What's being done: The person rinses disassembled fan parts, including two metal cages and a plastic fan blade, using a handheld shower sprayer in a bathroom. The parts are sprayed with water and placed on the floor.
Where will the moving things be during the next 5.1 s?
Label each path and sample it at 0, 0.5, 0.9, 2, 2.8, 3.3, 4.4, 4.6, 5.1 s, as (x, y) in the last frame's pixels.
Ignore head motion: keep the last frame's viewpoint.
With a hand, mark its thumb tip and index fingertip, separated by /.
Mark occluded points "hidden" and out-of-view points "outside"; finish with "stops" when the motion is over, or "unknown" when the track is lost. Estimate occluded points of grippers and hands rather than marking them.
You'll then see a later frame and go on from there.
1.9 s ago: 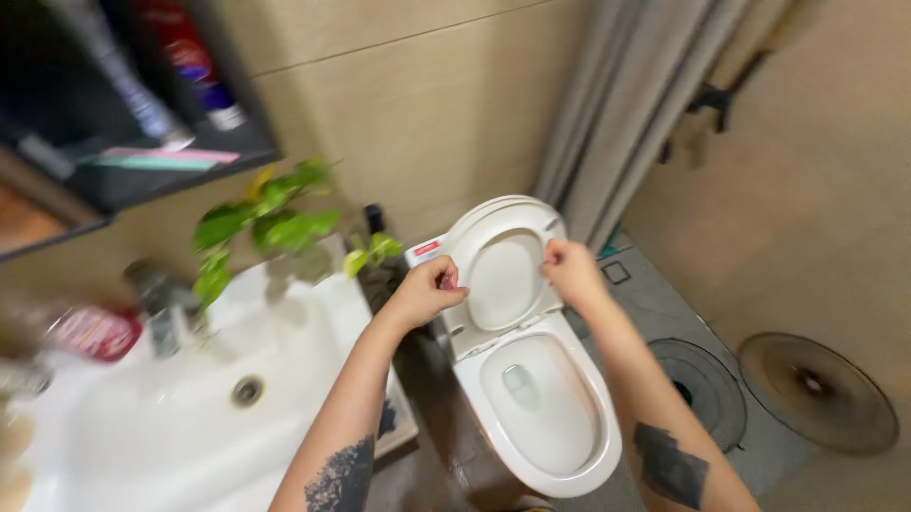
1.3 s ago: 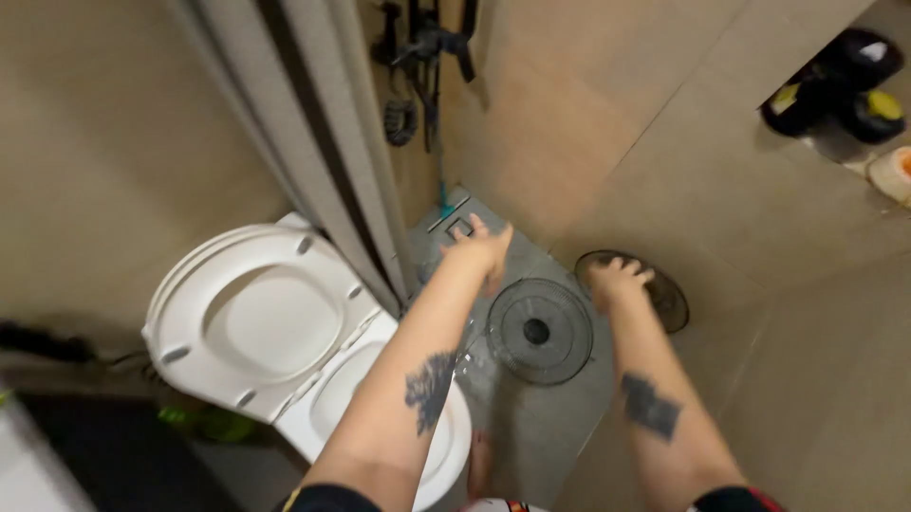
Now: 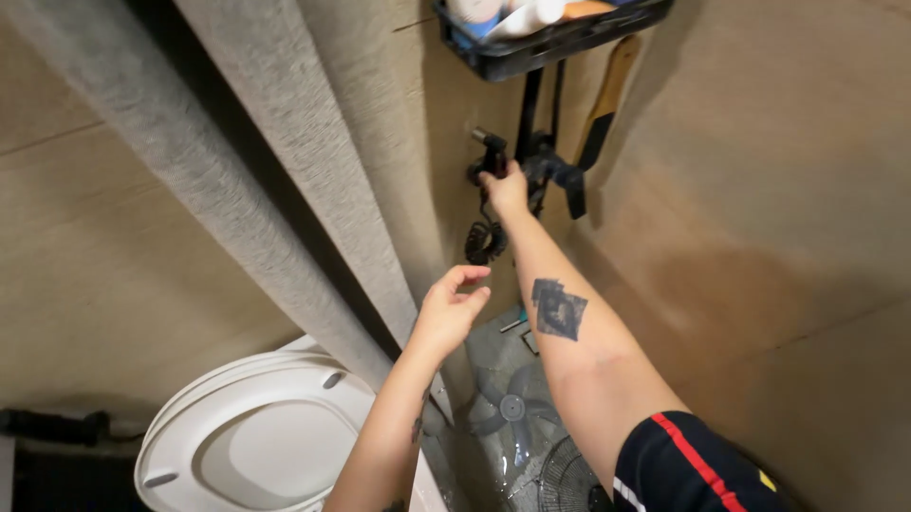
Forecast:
black handheld sprayer with coiled hose: (492, 158) (531, 147) (631, 384) outside outside outside outside outside outside
left hand: (483, 290)/(483, 271) (462, 315)/(466, 301) (502, 364)/(507, 353) (751, 447)/(754, 436) (789, 459)/(794, 450) (873, 483)/(878, 471) (843, 484)/(848, 473) (840, 486)/(846, 477) (840, 489)/(846, 481)
right hand: (481, 173)/(498, 162) (511, 154)/(530, 146) (642, 368)/(638, 355) (793, 510)/(767, 500) (818, 509)/(801, 496) outside outside outside outside

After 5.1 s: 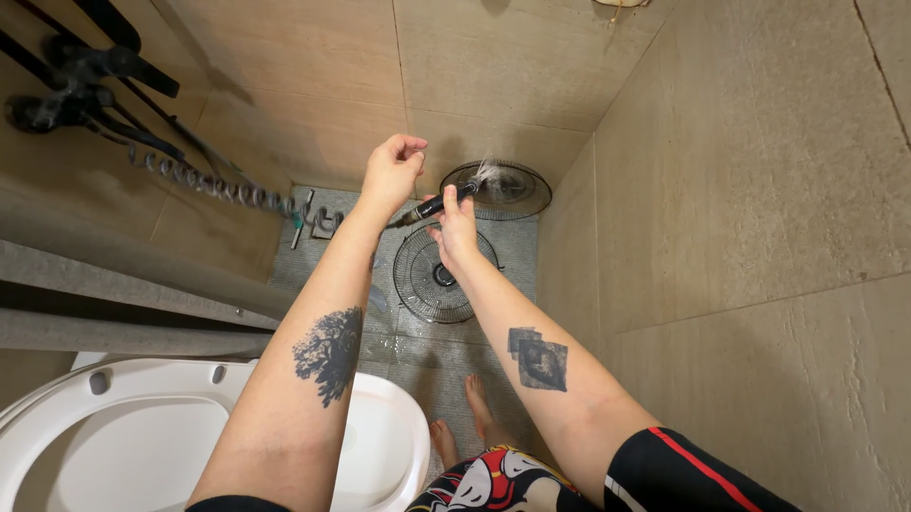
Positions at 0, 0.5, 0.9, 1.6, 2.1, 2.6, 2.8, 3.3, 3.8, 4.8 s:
black handheld sprayer with coiled hose: (443, 201) (434, 206) (431, 202) (445, 199) (466, 189) (478, 195) (475, 199) (449, 212) (451, 205) (436, 204)
left hand: (420, 153)/(423, 145) (418, 154)/(421, 146) (416, 156)/(418, 148) (414, 163)/(417, 155) (424, 162)/(427, 155) (425, 162)/(429, 155) (425, 164)/(428, 157) (420, 169)/(423, 162) (418, 171)/(421, 164) (409, 179)/(412, 172)
right hand: (450, 187)/(446, 191) (444, 191)/(438, 196) (441, 189)/(433, 193) (456, 186)/(451, 188) (476, 176)/(471, 180) (490, 182)/(486, 184) (485, 186)/(482, 188) (460, 199)/(452, 204) (462, 191)/(457, 193) (446, 191)/(438, 195)

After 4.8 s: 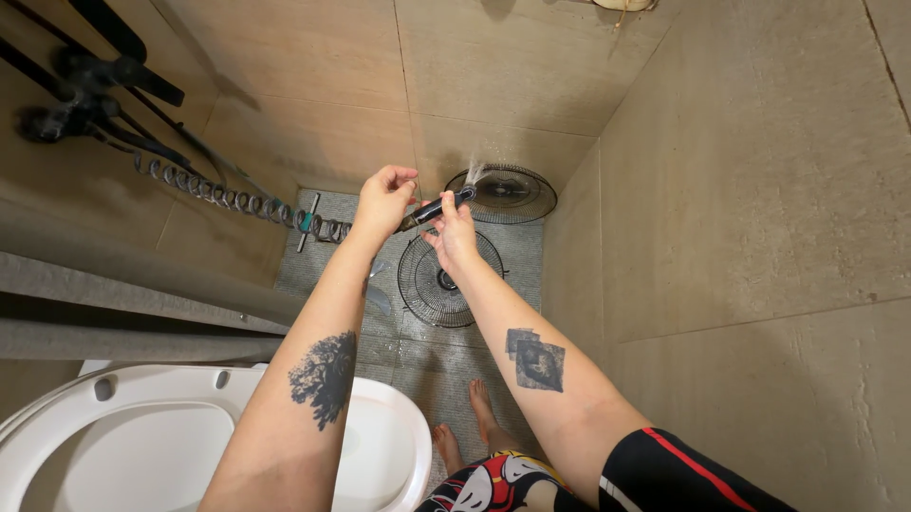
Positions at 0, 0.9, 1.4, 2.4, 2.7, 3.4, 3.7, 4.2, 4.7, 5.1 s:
black handheld sprayer with coiled hose: (440, 206) (423, 216) (443, 203) (449, 212) (463, 202) (409, 253) (416, 255) (406, 246) (407, 251) (363, 188)
left hand: (412, 181)/(415, 174) (400, 188)/(403, 179) (404, 191)/(407, 182) (406, 192)/(409, 185) (405, 195)/(409, 186) (399, 213)/(402, 205) (386, 221)/(389, 212) (369, 227)/(373, 218) (351, 233)/(353, 224) (286, 245)/(287, 235)
right hand: (450, 193)/(442, 197) (431, 202)/(421, 210) (453, 191)/(447, 193) (458, 198)/(453, 202) (472, 191)/(469, 193) (419, 239)/(407, 249) (428, 243)/(418, 247) (417, 230)/(411, 235) (417, 234)/(411, 239) (359, 189)/(359, 183)

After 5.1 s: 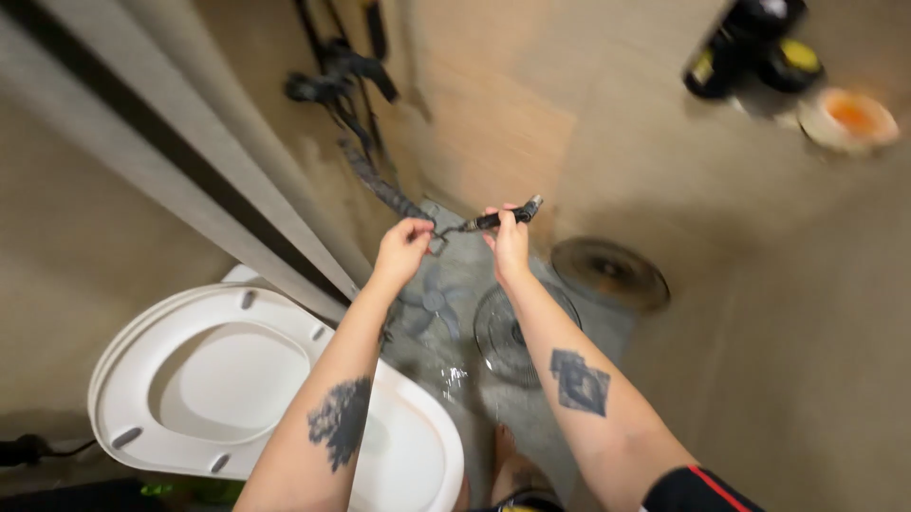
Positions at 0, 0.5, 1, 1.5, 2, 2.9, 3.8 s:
black handheld sprayer with coiled hose: (507, 216) (385, 159) (266, 56) (239, 69) (273, 76) hidden hidden
wire fan cage with black center cap: (525, 331) (525, 331) (525, 331) (525, 331) (525, 331) (525, 331) (545, 338)
left hand: (427, 239)/(431, 232) (333, 232)/(337, 225) (298, 184)/(300, 177) (300, 190)/(300, 183) (378, 226)/(378, 219) (497, 344)/(490, 333) (502, 355)/(501, 350)
right hand: (505, 215)/(505, 210) (370, 166)/(373, 142) (256, 74)/(260, 50) (231, 84)/(232, 52) (416, 197)/(415, 197) (563, 407)/(569, 410) (575, 365)/(579, 366)

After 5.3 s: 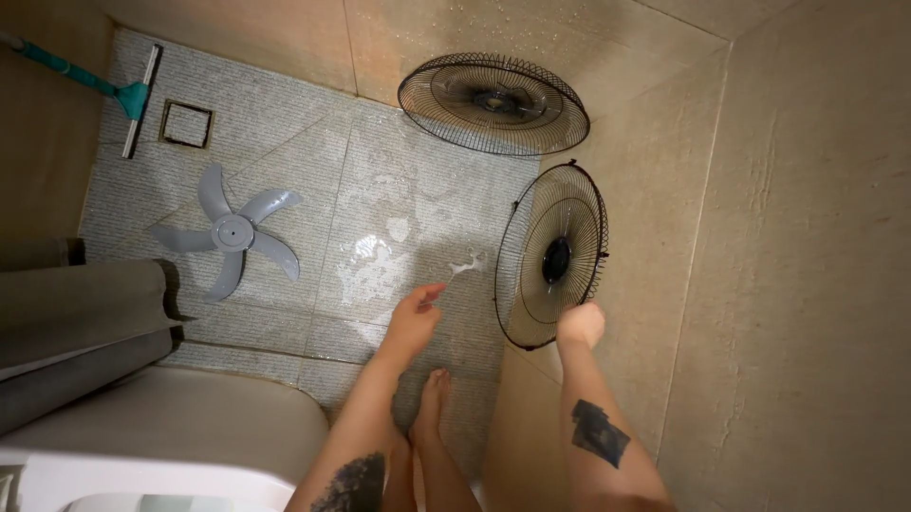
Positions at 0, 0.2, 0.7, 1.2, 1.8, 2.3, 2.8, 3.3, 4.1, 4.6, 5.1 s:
wire fan cage with black center cap: (554, 257) (553, 252) (551, 234) (545, 243) (527, 232) (515, 225) (523, 246) (542, 247) stops
left hand: (437, 312)/(443, 286) (431, 313)/(438, 285) (426, 324)/(434, 296) (423, 330)/(433, 301) (473, 317)/(471, 300) (526, 264)/(525, 267) (533, 287)/(530, 269) (432, 237)/(414, 209) (422, 232)/(411, 199) (421, 236)/(414, 206) (420, 240)/(413, 212)
right hand: (575, 306)/(583, 311) (574, 300)/(584, 304) (572, 290)/(583, 293) (569, 293)/(572, 298) (554, 301)/(561, 302) (562, 274)/(566, 279) (538, 226)/(550, 192) (590, 218)/(597, 186) (592, 213)/(599, 175) (579, 195)/(587, 159) (576, 202)/(585, 163)

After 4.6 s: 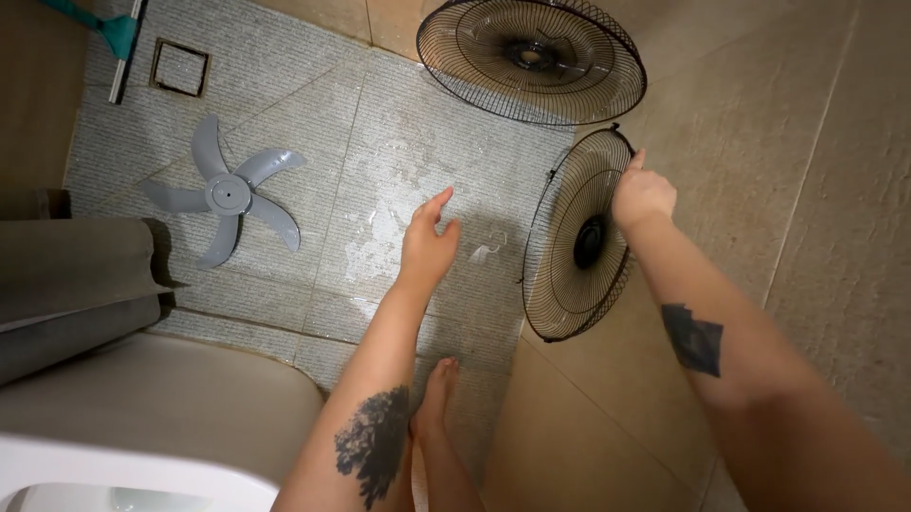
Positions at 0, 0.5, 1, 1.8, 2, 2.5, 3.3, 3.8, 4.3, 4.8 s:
wire fan cage with black center cap: (587, 238) (587, 240) (587, 240) (584, 240) (584, 240) (574, 239) (258, 123) outside outside outside
left hand: (456, 223)/(450, 188) (455, 227)/(449, 195) (452, 235)/(447, 209) (449, 244)/(449, 218) (448, 241)/(447, 216) (430, 245)/(427, 219) (152, 235)/(116, 190) (70, 119)/(14, 84) (74, 77)/(33, 48) (18, 76)/outside
right hand: (635, 187)/(647, 147) (631, 196)/(645, 151) (634, 203)/(657, 155) (635, 203)/(653, 159) (640, 206)/(657, 159) (621, 197)/(627, 173) (290, 24)/outside outside outside outside

